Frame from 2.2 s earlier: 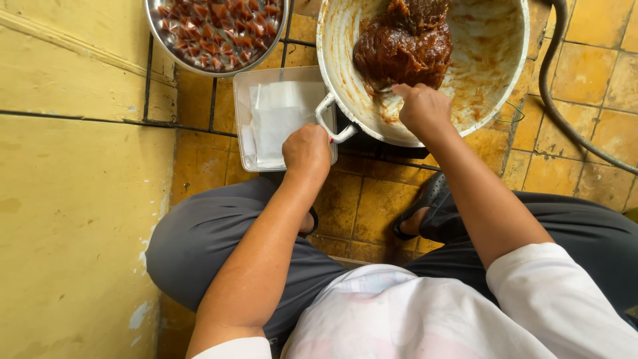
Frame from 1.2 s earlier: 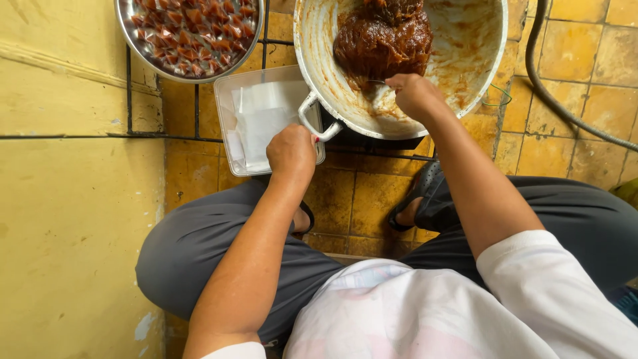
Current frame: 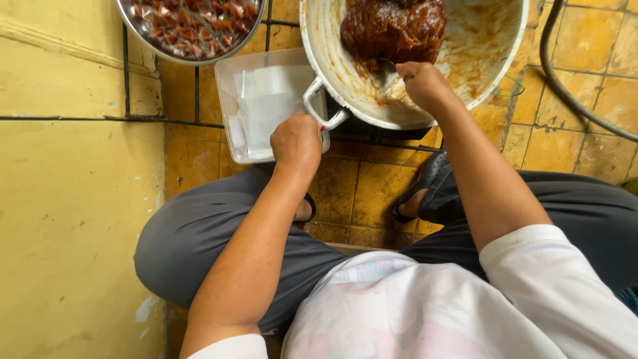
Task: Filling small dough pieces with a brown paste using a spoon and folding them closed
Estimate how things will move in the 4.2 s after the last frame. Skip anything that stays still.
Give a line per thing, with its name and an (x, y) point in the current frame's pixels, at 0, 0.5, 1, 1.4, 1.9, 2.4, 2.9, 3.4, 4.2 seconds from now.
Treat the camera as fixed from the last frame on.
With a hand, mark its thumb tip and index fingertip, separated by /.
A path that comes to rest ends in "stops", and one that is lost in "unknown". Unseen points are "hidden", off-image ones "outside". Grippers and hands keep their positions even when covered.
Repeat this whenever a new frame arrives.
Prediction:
metal spoon: (390, 65) (381, 70) (379, 82) (388, 72) (397, 76) (436, 38) (453, 70) (448, 96) (445, 119)
small clear wrapper with brown paste: hidden hidden hidden hidden hidden hidden (407, 78) (423, 82) (421, 103)
left hand: (310, 128)/(308, 134) (314, 127)/(304, 131) (317, 125)/(305, 130) (316, 128)/(305, 132) (312, 123)/(307, 127) (320, 98)/(335, 77) (404, 103)/(404, 50) (422, 107)/(402, 38) (408, 135)/(392, 51)
right hand: (413, 86)/(397, 66) (401, 85)/(387, 73) (405, 92)/(390, 81) (408, 89)/(397, 77) (415, 92)/(407, 92) (459, 79)/(449, 36) (466, 130)/(477, 84) (460, 128)/(470, 97) (453, 135)/(461, 114)

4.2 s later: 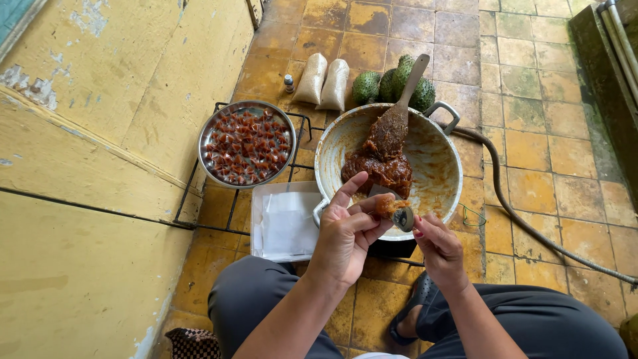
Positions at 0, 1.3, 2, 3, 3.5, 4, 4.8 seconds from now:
metal spoon: (407, 220) (423, 178) hidden hidden hidden hidden hidden
small clear wrapper with brown paste: (383, 202) (360, 196) (385, 205) (395, 218) (396, 221) (413, 231) (404, 226)
left hand: (377, 219)/(365, 176) (350, 209)/(337, 173) (371, 206)/(372, 195) (404, 234)/(404, 207) (400, 232)/(403, 210) (406, 242)/(405, 223) (401, 232)/(406, 214)
right hand: (415, 233)/(416, 217) (437, 208)/(431, 185) (396, 224)/(394, 207) (418, 231)/(414, 194) (420, 228)/(419, 229) (421, 213)/(420, 207) (427, 221)/(394, 199)

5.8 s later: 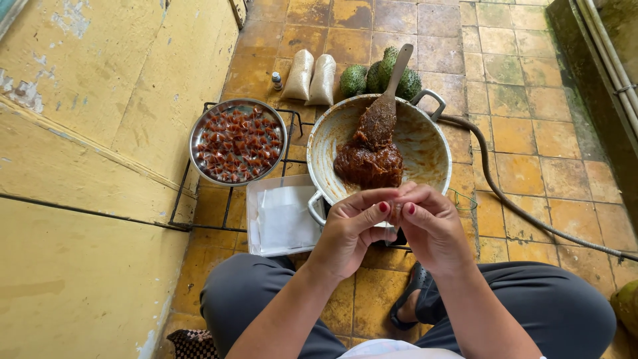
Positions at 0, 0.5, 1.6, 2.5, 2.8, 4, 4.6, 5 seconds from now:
small clear wrapper with brown paste: (395, 211) (398, 216) (402, 204) (435, 206) (421, 202) (430, 200) (411, 187) (403, 194)
left hand: (387, 203)/(395, 192) (390, 202)/(392, 200) (397, 208)/(400, 194) (427, 210)/(432, 201) (406, 200)/(408, 185) (422, 205)/(426, 197) (403, 190)/(403, 175) (393, 194)/(397, 190)
right hand: (406, 205)/(401, 201) (409, 200)/(403, 201) (414, 213)/(413, 199) (446, 213)/(444, 205) (441, 198)/(432, 195) (436, 207)/(432, 200) (422, 185)/(420, 184) (414, 190)/(414, 192)

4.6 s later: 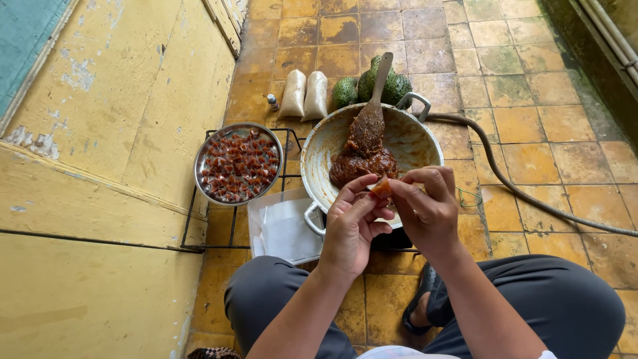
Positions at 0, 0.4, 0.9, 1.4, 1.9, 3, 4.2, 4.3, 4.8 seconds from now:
metal spoon: hidden hidden hidden hidden hidden (386, 209) (399, 202) stops
small clear wrapper with brown paste: (382, 189) (376, 197) (380, 192) (387, 200) (392, 208) hidden hidden hidden hidden
left hand: (375, 193)/(375, 179) (368, 198)/(369, 194) (362, 188)/(374, 190) (384, 209)/(383, 197) (388, 218)/(388, 209) (194, 195)/(203, 196) (277, 239)/(277, 235) (286, 241)/(279, 229) (278, 235)/(280, 235)
right hand: (391, 186)/(388, 186) (386, 192)/(385, 194) (392, 187)/(388, 185) (396, 205)/(394, 200) (397, 217)/(394, 212) (405, 170)/(406, 164) (417, 209)/(416, 206) stops

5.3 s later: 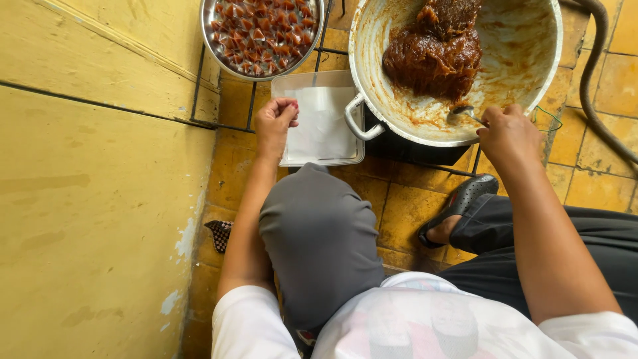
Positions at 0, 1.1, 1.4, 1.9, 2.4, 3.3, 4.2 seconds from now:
metal spoon: (471, 115) (427, 92) (425, 88) (434, 93) (438, 93) (438, 100) (438, 99)
small clear wrapper with brown paste: (296, 113) hidden hidden hidden (365, 155) stops
left hand: (295, 106)/(297, 103) (360, 143)/(360, 148) (362, 138)/(360, 155) (362, 139)/(361, 153) (363, 139)/(364, 151) stops
right hand: (481, 130)/(485, 121) (437, 109)/(431, 95) (453, 111)/(431, 88) (462, 118)/(440, 96) (461, 123)/(443, 99) (445, 116)/(441, 106) (449, 118)/(442, 110)

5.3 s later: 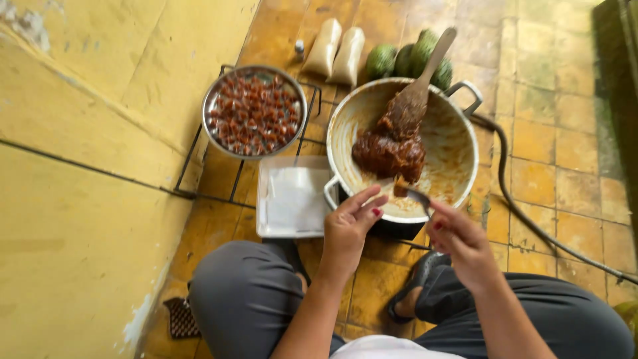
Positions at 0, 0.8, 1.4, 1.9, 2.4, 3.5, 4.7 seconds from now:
metal spoon: (420, 199) (417, 224) (427, 218) (435, 205) (423, 198) hidden hidden
small clear wrapper with brown paste: (380, 194) (396, 213) (392, 212) (392, 210) (385, 202) (424, 214) (498, 262)
left hand: (379, 210)/(377, 186) (394, 225)/(376, 185) (389, 221)/(374, 186) (386, 219)/(369, 184) (374, 213)/(369, 189) (399, 216)/(405, 198) (495, 281)/(491, 254)
right hand: (438, 229)/(432, 200) (432, 239)/(424, 221) (446, 232)/(434, 223) (457, 219)/(444, 211) (433, 201)/(430, 201) (454, 217)/(432, 202) (526, 272)/(544, 237)

